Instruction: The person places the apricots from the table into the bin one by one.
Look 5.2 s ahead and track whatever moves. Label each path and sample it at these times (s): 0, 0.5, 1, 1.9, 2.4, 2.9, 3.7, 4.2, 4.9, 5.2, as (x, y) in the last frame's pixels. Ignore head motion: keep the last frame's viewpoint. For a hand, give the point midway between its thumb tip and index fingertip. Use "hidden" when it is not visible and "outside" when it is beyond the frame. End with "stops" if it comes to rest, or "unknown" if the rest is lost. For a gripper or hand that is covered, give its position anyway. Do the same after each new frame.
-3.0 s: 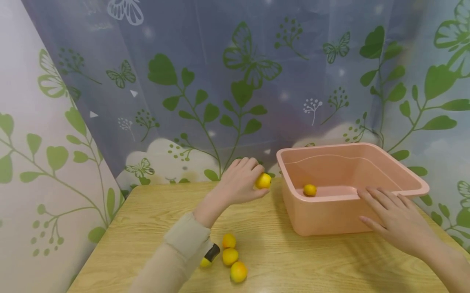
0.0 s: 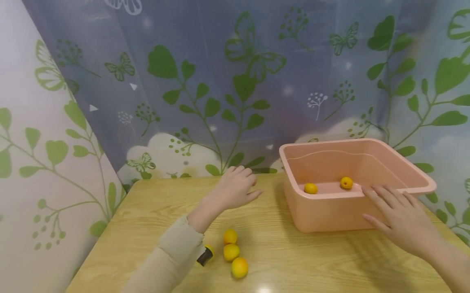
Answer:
greenish-yellow apricot: (207, 252) (207, 252) (207, 252) (205, 253) (206, 254) (213, 246) (229, 224) (244, 207) (263, 187) (269, 181)
left hand: (256, 187) (232, 200) (217, 226) (210, 248) (210, 249) (217, 241) (232, 222) (245, 207) (262, 188) (268, 182)

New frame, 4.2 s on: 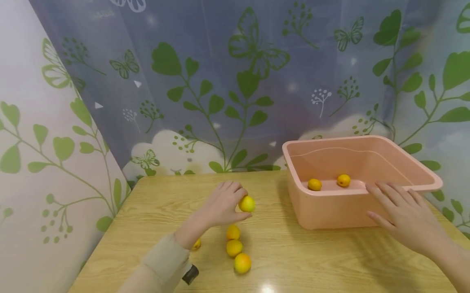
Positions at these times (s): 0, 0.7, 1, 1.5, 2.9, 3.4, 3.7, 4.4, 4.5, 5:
greenish-yellow apricot: (247, 204) (266, 184) (272, 178) (289, 166) (321, 173) hidden hidden hidden hidden hidden
left hand: (248, 203) (265, 185) (271, 179) (286, 167) (321, 155) (307, 160) (290, 171) (251, 197) (247, 198) (221, 212)

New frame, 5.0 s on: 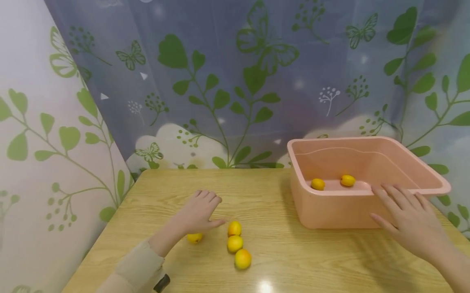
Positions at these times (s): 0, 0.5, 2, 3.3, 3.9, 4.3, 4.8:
yellow apricot: (195, 236) (195, 236) (210, 218) (258, 186) (274, 170) (286, 162) (307, 158)
left hand: (223, 208) (203, 225) (214, 216) (259, 185) (273, 171) (284, 163) (302, 161)

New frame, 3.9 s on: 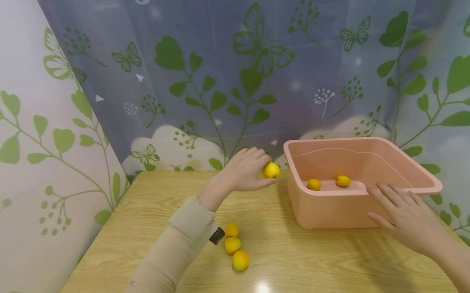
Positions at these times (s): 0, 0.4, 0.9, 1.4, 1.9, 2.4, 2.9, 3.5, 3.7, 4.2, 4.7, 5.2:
yellow apricot: (271, 171) (283, 162) (303, 159) (319, 155) (328, 162) hidden hidden hidden hidden hidden hidden hidden
left hand: (270, 171) (280, 164) (299, 161) (316, 157) (324, 158) (304, 161) (272, 166) (244, 185) (237, 194) (232, 216) (231, 224) (233, 226)

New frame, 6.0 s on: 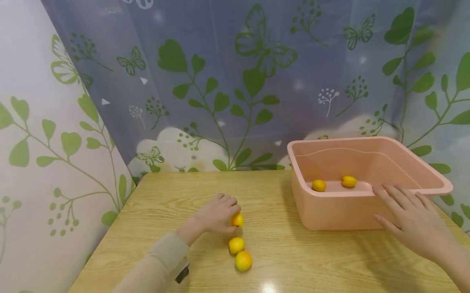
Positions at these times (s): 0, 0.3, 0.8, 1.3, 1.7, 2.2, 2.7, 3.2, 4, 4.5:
orange-blushed apricot: (236, 220) (240, 211) (249, 200) (265, 186) (276, 174) (297, 164) (315, 160) (326, 156) hidden hidden
left hand: (237, 217) (239, 208) (248, 198) (262, 185) (272, 173) (290, 164) (309, 159) (322, 156) (303, 168) (274, 183)

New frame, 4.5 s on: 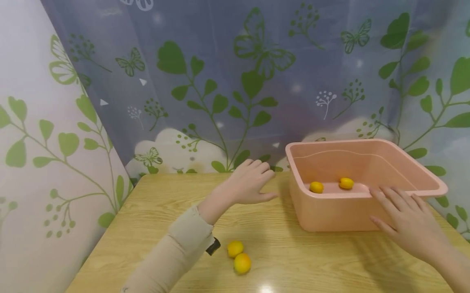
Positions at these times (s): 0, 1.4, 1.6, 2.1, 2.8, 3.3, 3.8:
yellow apricot: (236, 249) (236, 249) (236, 249) (235, 248) (243, 229) (253, 208) (267, 196)
left hand: (272, 184) (237, 232) (235, 236) (235, 243) (242, 225) (252, 206) (264, 195)

